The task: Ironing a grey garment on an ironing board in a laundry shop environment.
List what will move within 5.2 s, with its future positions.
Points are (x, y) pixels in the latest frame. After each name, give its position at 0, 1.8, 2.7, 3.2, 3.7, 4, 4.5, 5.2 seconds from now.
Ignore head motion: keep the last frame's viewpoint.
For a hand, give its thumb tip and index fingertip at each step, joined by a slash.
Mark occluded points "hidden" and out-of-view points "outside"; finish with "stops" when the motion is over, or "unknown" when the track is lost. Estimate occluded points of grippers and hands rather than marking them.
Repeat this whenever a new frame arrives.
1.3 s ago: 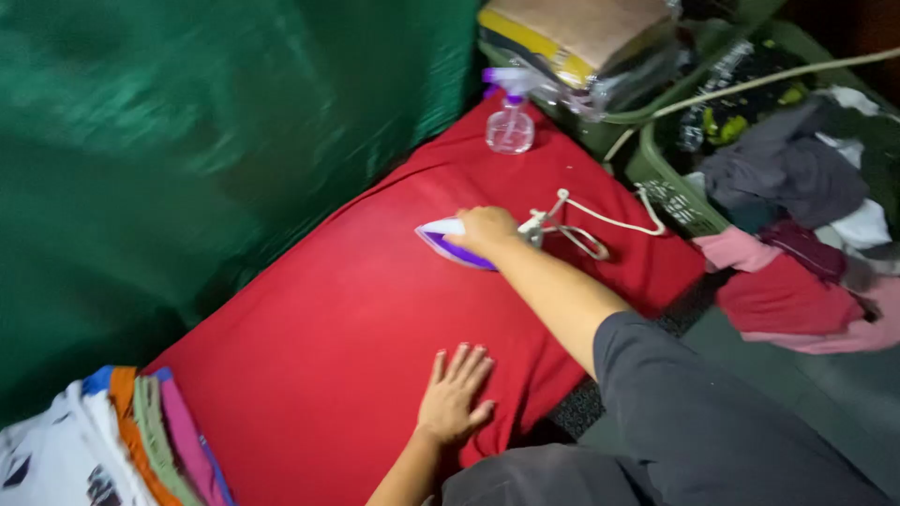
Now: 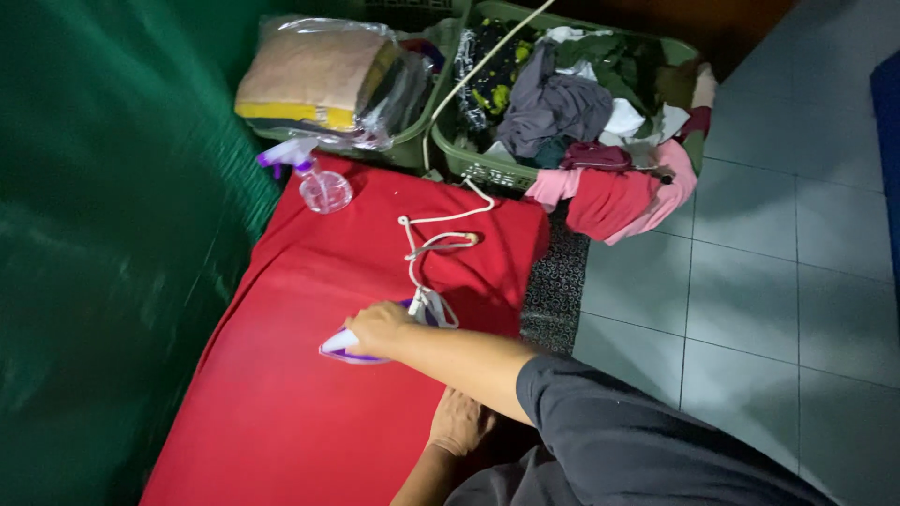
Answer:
purple and white iron: (380, 335) (414, 296) (414, 296) (429, 289) (456, 310) stops
grey garment with white ruffle trim: (555, 107) (593, 144) (307, 407) (331, 416) (329, 419) (331, 473) (322, 434) (341, 494)
left hand: (492, 417)/(486, 385) (492, 96)/(517, 118) (304, 472)/(306, 466) (355, 476)/(330, 477) (395, 483)/(344, 483) outside (357, 480)/(321, 480) (362, 443)/(344, 447)
right hand: (352, 350)/(357, 329) (609, 90)/(581, 110) (377, 307)/(381, 300) (422, 273)/(411, 257) (377, 392)/(360, 401) (331, 334)/(321, 344) (340, 381)/(321, 373) outside

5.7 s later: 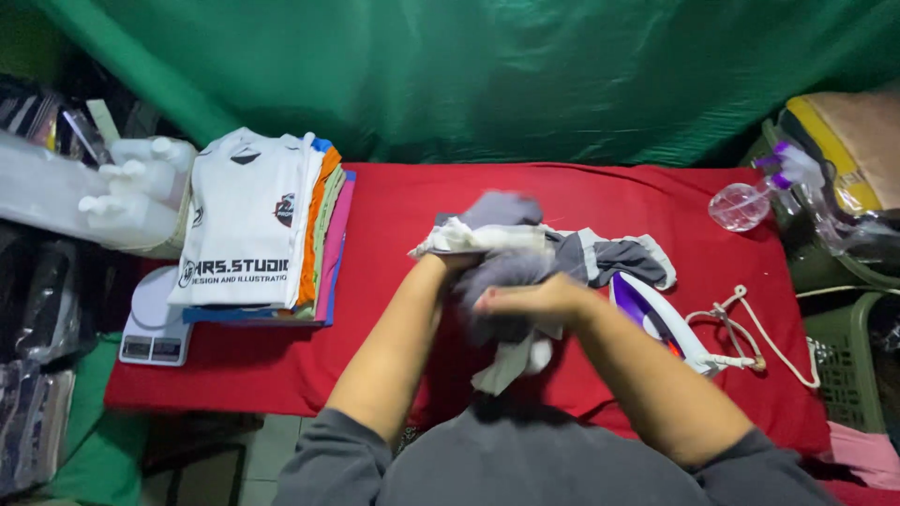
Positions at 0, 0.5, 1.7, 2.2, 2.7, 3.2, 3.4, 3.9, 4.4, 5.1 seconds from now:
grey garment with white ruffle trim: (513, 267) (571, 227) (472, 286) (497, 256) (470, 259) (482, 236) (472, 223) (454, 230) (476, 236) (494, 241)
left hand: (529, 245)/(529, 218) (488, 264)/(485, 236) (418, 278)/(412, 259) (388, 228)/(383, 222) (358, 222)/(361, 204) (356, 184)/(361, 166) (318, 146)/(310, 135) (271, 136)/(259, 133) (285, 159)/(275, 155) (307, 182)/(310, 177)
right hand: (497, 298)/(485, 295) (656, 182)/(635, 174) (602, 238)/(594, 231) (640, 217)/(623, 213) (614, 221)/(618, 189) (698, 141)/(706, 113) (734, 124)/(730, 108) (670, 234)/(649, 213) (714, 161)/(722, 131) (756, 161)/(745, 161)

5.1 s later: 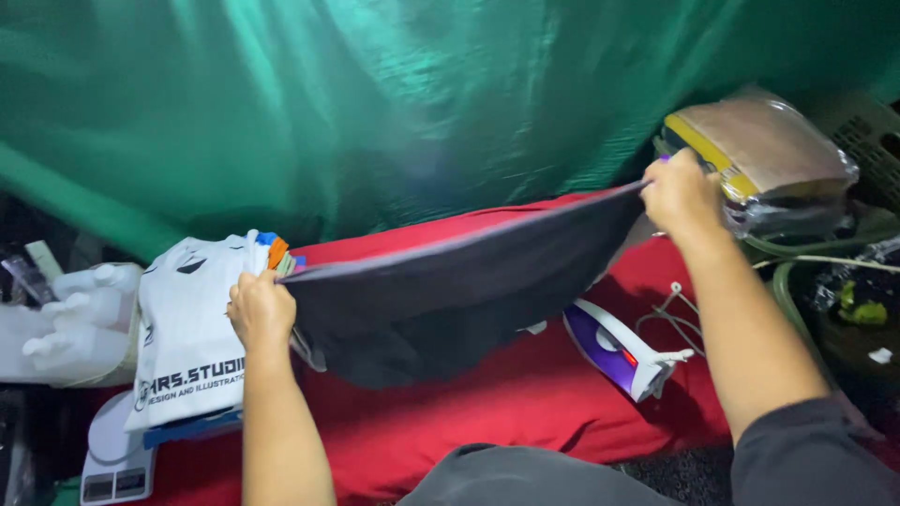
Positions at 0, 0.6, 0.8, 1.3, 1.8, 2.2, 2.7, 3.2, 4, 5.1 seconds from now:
purple and white iron: (616, 350) (616, 350) (616, 350) (616, 350) (616, 350) (616, 350) (623, 343) (636, 324) (551, 316) (529, 387)
grey garment with white ruffle trim: (457, 302) (466, 288) (420, 155) (461, 183) (450, 297) (450, 306) (452, 308) (454, 313) (460, 317) (461, 308)
left hand: (272, 285)/(275, 280) (307, 230)/(314, 216) (235, 173)/(230, 154) (257, 289)/(263, 276) (376, 394)/(379, 365) (363, 401)/(377, 397) (521, 417)/(524, 366) (610, 396)/(608, 364) (496, 407)/(483, 394) (410, 392)/(400, 391)
right hand: (660, 185)/(651, 186) (572, 140)/(558, 128) (629, 42)/(637, 12) (698, 167)/(695, 151) (575, 343)/(574, 343) (588, 368)/(588, 377) (602, 326)/(618, 312) (626, 306)/(640, 297) (534, 310)/(544, 300) (535, 381)/(540, 364)

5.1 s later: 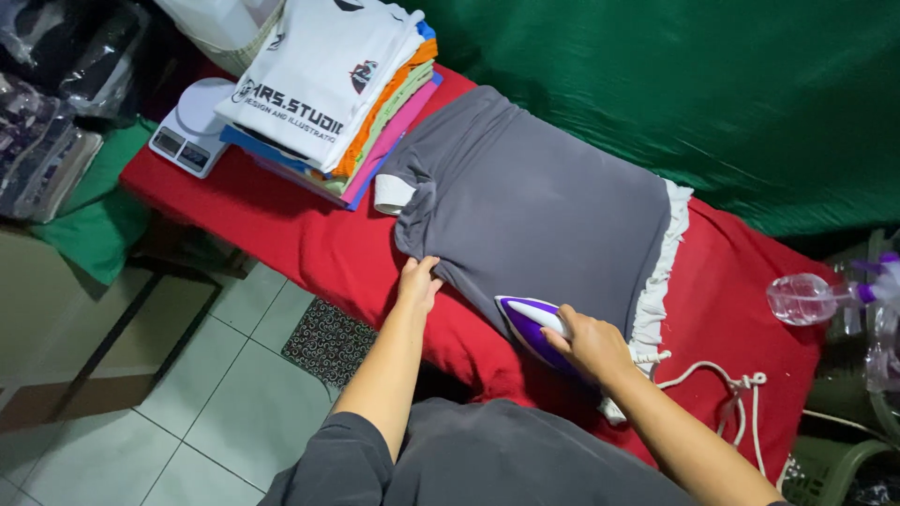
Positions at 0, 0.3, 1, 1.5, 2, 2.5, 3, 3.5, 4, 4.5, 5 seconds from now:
purple and white iron: (548, 335) (509, 316) (444, 257) (352, 204) (360, 199) (335, 164) (531, 278) (464, 186) (543, 212) (457, 137) (415, 80)
grey garment with white ruffle trim: (534, 225) (529, 222) (493, 203) (495, 203) (492, 201) (507, 207) (498, 212) (509, 204) (504, 216) (510, 202) (504, 189)
left hand: (437, 256)/(429, 249) (421, 232)/(416, 240) (339, 204)/(336, 205) (368, 204)/(360, 202) (367, 220)/(367, 215) (371, 230)/(366, 219) (364, 230)/(357, 213) (420, 220)/(429, 198) (422, 199)/(422, 191) (427, 155)/(406, 117) (417, 143)/(402, 127)
right hand: (551, 333)/(565, 324) (538, 325)/(553, 317) (505, 303)/(521, 296) (440, 268)/(456, 261) (450, 265)/(469, 261) (414, 233)/(433, 228) (579, 307)/(602, 321) (490, 230)/(509, 231) (551, 256)/(571, 260) (495, 220)/(514, 226) (465, 166)/(485, 173)

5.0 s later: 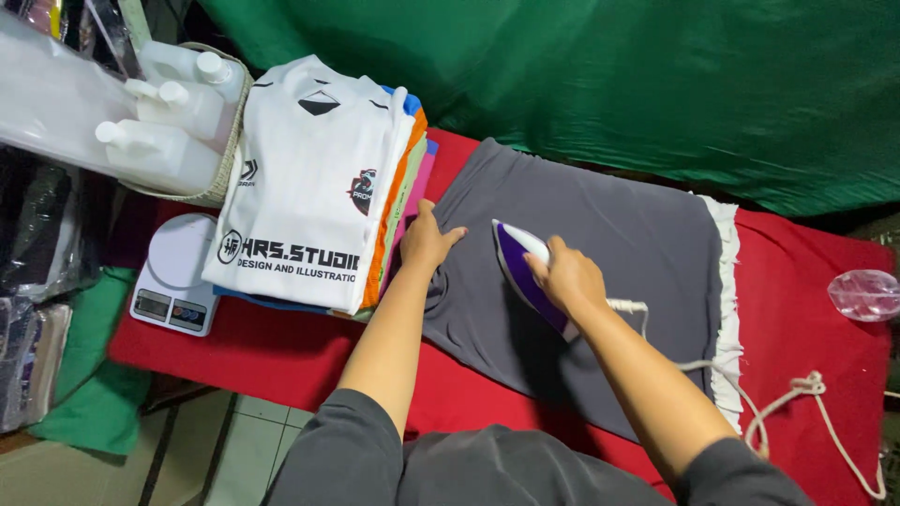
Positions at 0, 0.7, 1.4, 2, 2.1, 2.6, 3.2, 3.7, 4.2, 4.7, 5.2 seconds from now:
purple and white iron: (534, 277) (609, 306) (643, 309) (600, 238) (580, 259) (534, 222) (524, 259) (499, 350) (484, 358) (470, 341) (478, 346)
grey garment with white ruffle trim: (584, 281) (574, 286) (574, 286) (574, 286) (574, 286) (574, 286) (566, 280) (566, 276) (571, 274) stops
left hand: (456, 230)/(432, 212) (546, 298)/(545, 259) (546, 307)/(544, 262) (534, 296)/(517, 248) (523, 290)/(501, 243) (493, 302)/(493, 266) (436, 332)/(404, 321) (411, 324)/(401, 324) stops
right hand: (529, 259)/(550, 257) (616, 288)/(635, 291) (655, 291)/(673, 294) (602, 219)/(621, 221) (581, 245)/(601, 244) (529, 205)/(546, 198) (517, 241)/(537, 231) (498, 348)/(511, 330) (481, 356)/(490, 336) (472, 348)/(480, 325) (482, 349)/(493, 330)

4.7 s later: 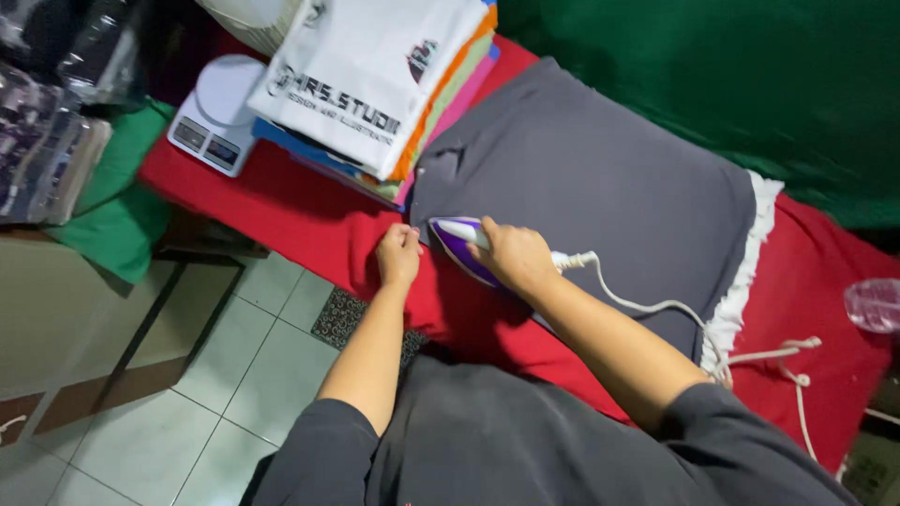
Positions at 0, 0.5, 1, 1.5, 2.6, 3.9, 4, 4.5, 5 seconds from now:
purple and white iron: (475, 252) (482, 260) (581, 336) (663, 339) (775, 414) (891, 442) stops
grey garment with white ruffle trim: (591, 208) (590, 216) (583, 220) (582, 225) (608, 247) (755, 209) (828, 132) (776, 158) (664, 243)
left hand: (415, 236)/(415, 237) (418, 237)/(416, 237) (426, 243)/(419, 237) (498, 274)/(491, 236) (528, 298)/(531, 291) (579, 102)/(596, 67) (643, 3)/outside (588, 115)/(615, 111) (457, 251)/(470, 254)
right hand: (477, 254)/(490, 237) (486, 259)/(501, 246) (587, 341)/(604, 332) (667, 319)/(688, 326) (796, 389)/(812, 409) outside outside outside (752, 378)/(737, 377)

